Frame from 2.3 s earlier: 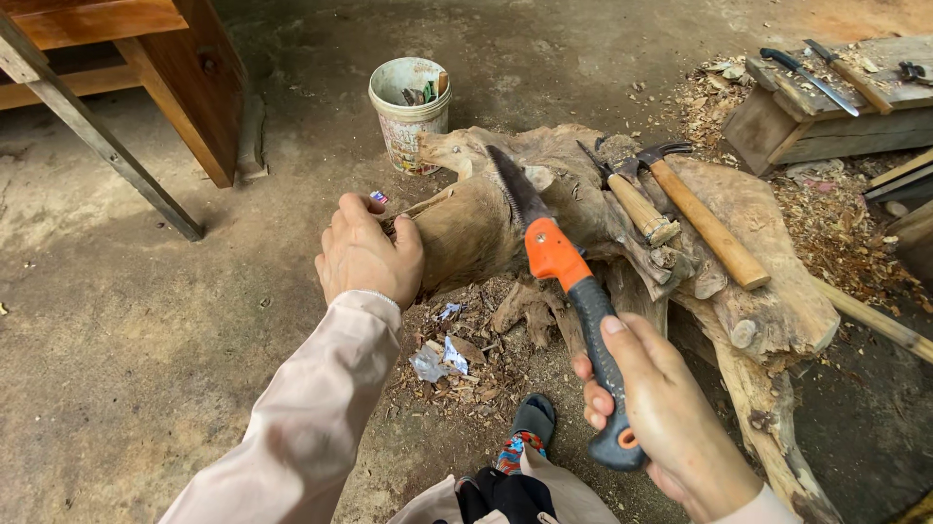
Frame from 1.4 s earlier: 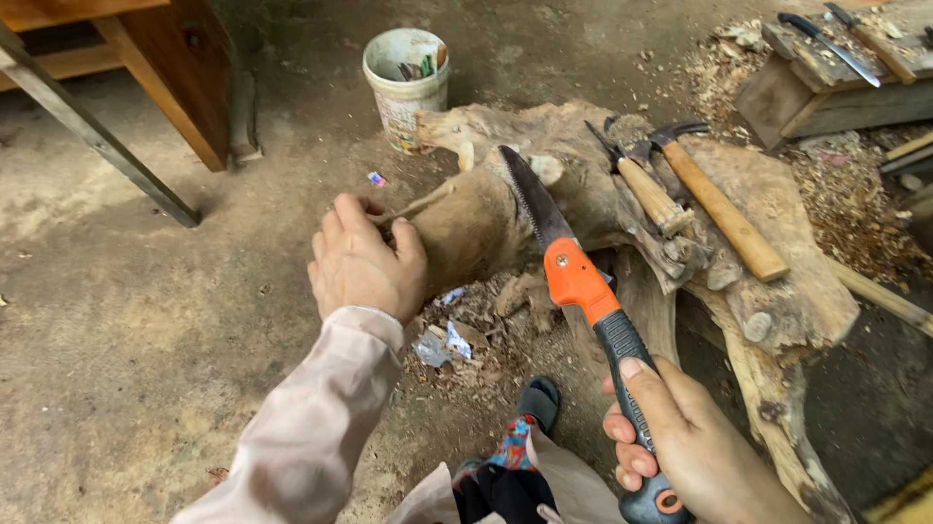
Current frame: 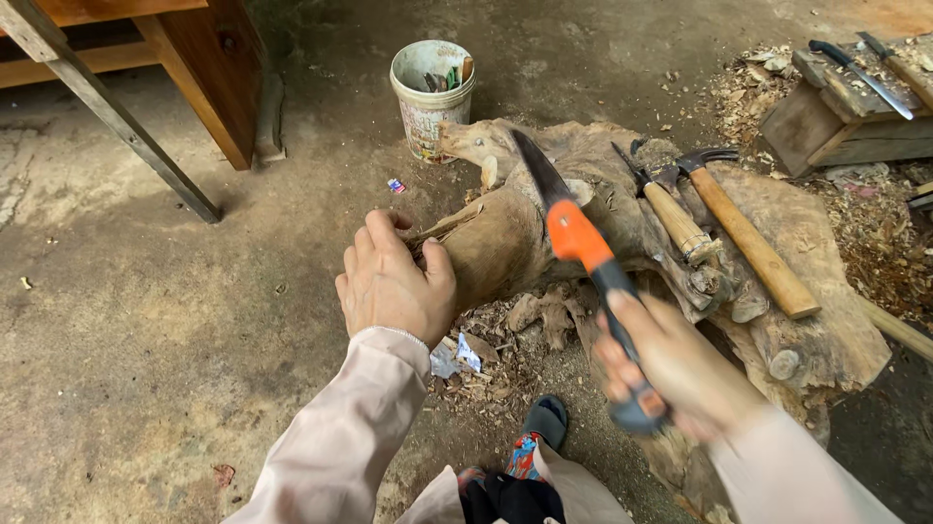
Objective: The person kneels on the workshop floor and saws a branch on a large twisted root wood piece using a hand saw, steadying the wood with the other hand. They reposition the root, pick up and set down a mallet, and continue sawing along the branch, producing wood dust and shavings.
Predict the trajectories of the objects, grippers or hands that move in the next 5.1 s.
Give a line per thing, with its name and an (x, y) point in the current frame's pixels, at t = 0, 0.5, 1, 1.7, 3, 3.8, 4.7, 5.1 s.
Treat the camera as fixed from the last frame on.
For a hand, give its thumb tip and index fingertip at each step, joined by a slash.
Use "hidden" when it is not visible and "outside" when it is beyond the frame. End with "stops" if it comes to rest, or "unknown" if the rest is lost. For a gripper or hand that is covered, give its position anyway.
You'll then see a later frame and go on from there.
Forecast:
orange and black folding hand saw: (580, 240) (585, 245) (585, 256) (610, 310) (579, 244) (593, 260) (611, 293) (603, 311)
right hand: (616, 304)/(609, 333) (621, 306)/(617, 335) (624, 323)/(617, 353) (650, 382)/(634, 410) (617, 307)/(615, 338) (624, 317)/(619, 344) (646, 355)/(646, 386) (628, 378)/(620, 408)

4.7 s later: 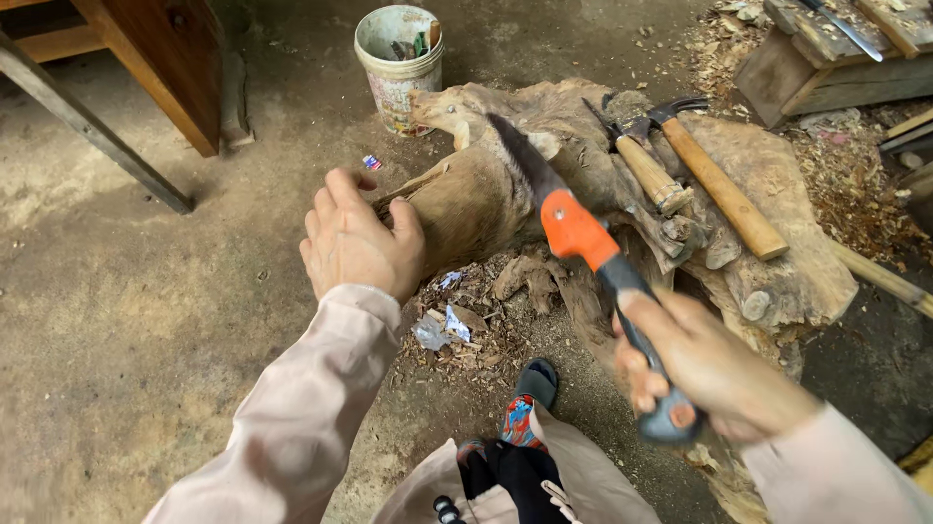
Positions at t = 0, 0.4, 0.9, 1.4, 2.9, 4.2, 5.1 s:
orange and black folding hand saw: (580, 236) (575, 256) (571, 258) (571, 260) (590, 228) (594, 135) (603, 125)
left hand: (403, 204)/(367, 183) (400, 202)/(363, 181) (402, 203)/(366, 182) (403, 204)/(366, 182) (400, 202)/(364, 182) (376, 184)/(330, 174) (348, 187)/(308, 175)
right hand: (616, 292)/(617, 323) (601, 318)/(595, 348) (599, 323)/(591, 354) (603, 330)/(597, 361) (632, 278)/(627, 314) (661, 149)/(679, 183) (671, 120)/(693, 154)

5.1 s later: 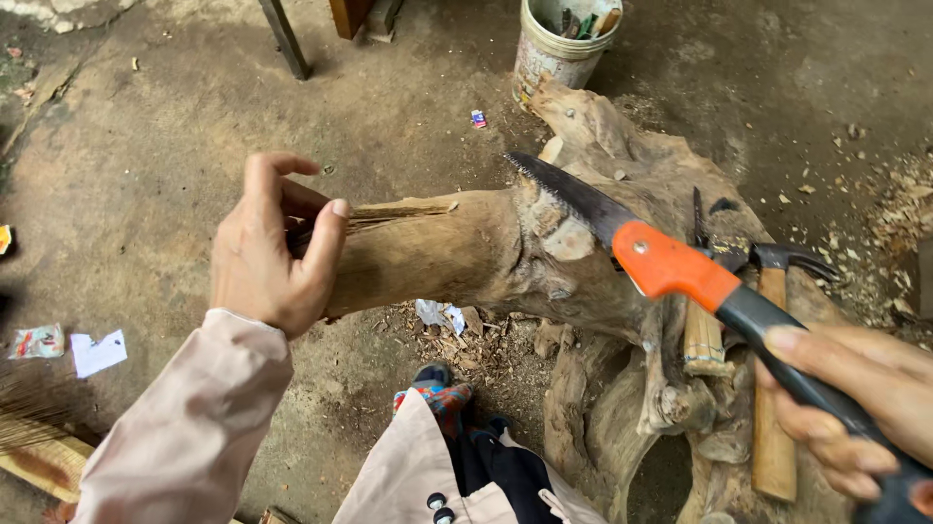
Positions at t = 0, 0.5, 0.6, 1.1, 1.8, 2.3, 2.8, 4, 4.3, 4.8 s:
orange and black folding hand saw: (676, 269) (677, 290) (639, 250) (635, 256) (729, 374) (692, 358) (664, 331) (642, 346) (600, 313) (618, 279)
left hand: (332, 207)/(300, 174) (338, 220)/(310, 183) (339, 224)/(311, 186) (342, 225)/(309, 186) (338, 221)/(305, 179) (333, 220)/(299, 183) (332, 209)/(298, 177) (340, 205)/(306, 175) (363, 205)/(329, 180) (356, 207)/(324, 185)
right hand: (755, 319)/(756, 370) (761, 358)/(772, 397) (733, 337)/(745, 371) (712, 346)/(714, 386) (814, 470)/(816, 503) (795, 479)/(779, 511) (747, 451)/(740, 486) (687, 466)/(677, 493) (618, 390)/(617, 451) (664, 353)/(657, 380)

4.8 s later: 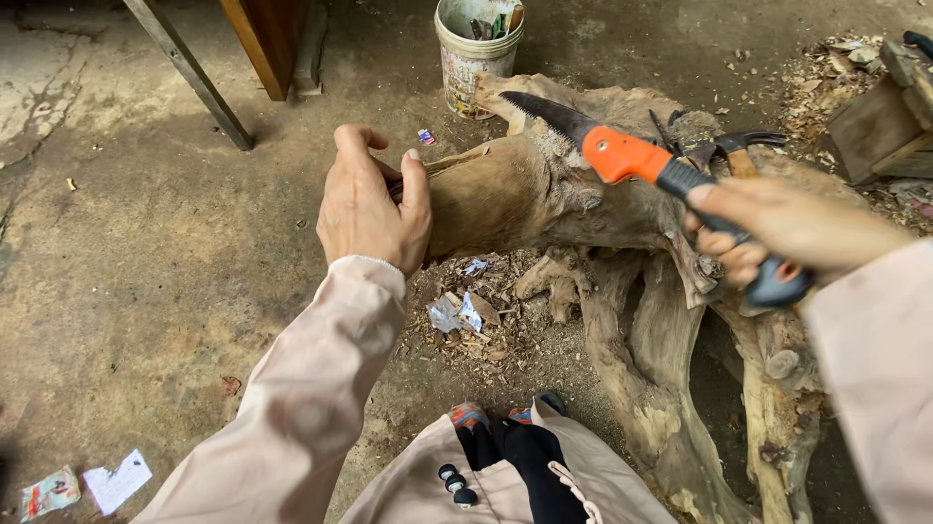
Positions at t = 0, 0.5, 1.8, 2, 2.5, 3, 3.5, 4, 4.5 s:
orange and black folding hand saw: (630, 159) (618, 174) (651, 167) (600, 210) (573, 212) (581, 192) (586, 189) (585, 181) (587, 181)
left hand: (409, 154)/(375, 146) (415, 160)/(380, 149) (425, 172)/(392, 158) (426, 184)/(395, 170) (421, 181)/(388, 170) (420, 176)/(388, 167) (417, 171)/(385, 165) (423, 167)/(388, 165) (424, 162)/(389, 163)
right hand: (689, 198)/(690, 225) (660, 238)/(678, 263) (707, 225)/(683, 250) (644, 285)/(620, 305) (590, 280)/(569, 302) (613, 261)/(594, 286) (615, 251)/(598, 279) (614, 247)/(607, 274) (622, 253)/(612, 277)

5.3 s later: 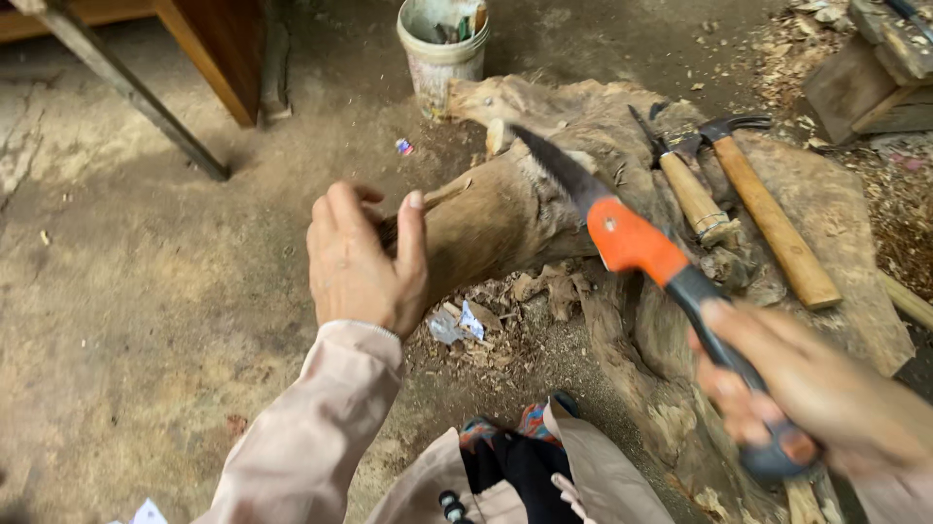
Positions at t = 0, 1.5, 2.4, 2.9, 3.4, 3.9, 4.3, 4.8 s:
orange and black folding hand saw: (637, 246) (617, 232) (627, 237) (616, 248) (630, 218) (702, 208) (672, 233) (704, 250)
left hand: (413, 198)/(372, 200) (420, 195)/(376, 197) (421, 189)/(370, 185) (416, 189)/(361, 182) (392, 188)/(350, 177) (558, 230)/(564, 145) (541, 201)/(547, 132) (552, 174)/(555, 168)
right hand: (708, 315)/(700, 347) (674, 300)/(668, 333) (682, 294)/(673, 330) (676, 327)/(668, 351) (687, 329)/(715, 318) (749, 345)/(721, 340) (725, 347)/(680, 344) (743, 373)/(697, 365)

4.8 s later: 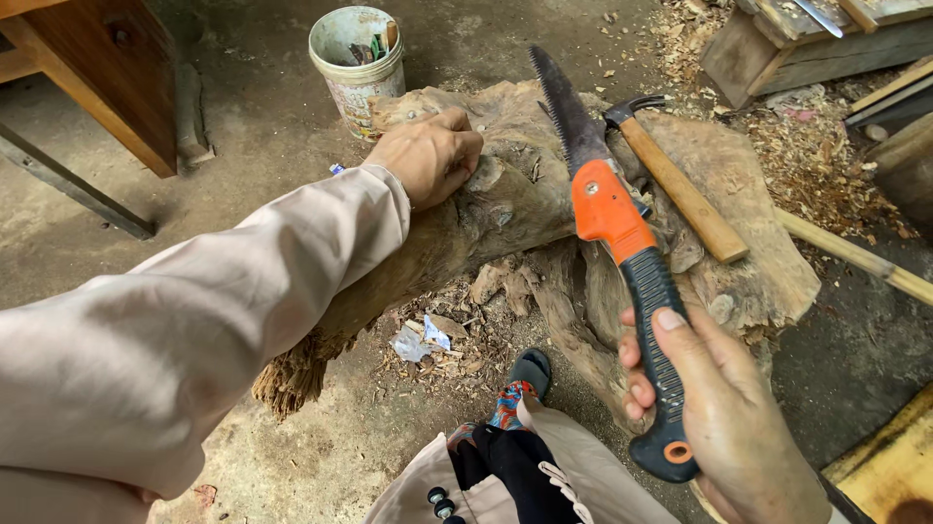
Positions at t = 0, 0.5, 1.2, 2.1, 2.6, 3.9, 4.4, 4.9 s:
orange and black folding hand saw: (612, 215) (555, 260) (499, 206) (535, 256) (495, 264) (524, 324) (517, 334) (513, 329)
left hand: (468, 170)/(470, 164) (314, 163)/(287, 95) (247, 199)/(233, 190) (232, 194)/(220, 188) (315, 236)/(302, 218) (347, 260)/(307, 212) (354, 282)/(302, 212) (352, 293)/(313, 223)
right hand: (665, 321)/(628, 323) (605, 349)/(590, 346) (509, 271)/(509, 288) (545, 339)/(559, 338) (502, 332)/(525, 346) (525, 387)/(558, 403) (513, 395)/(545, 418) (506, 395)/(542, 404)

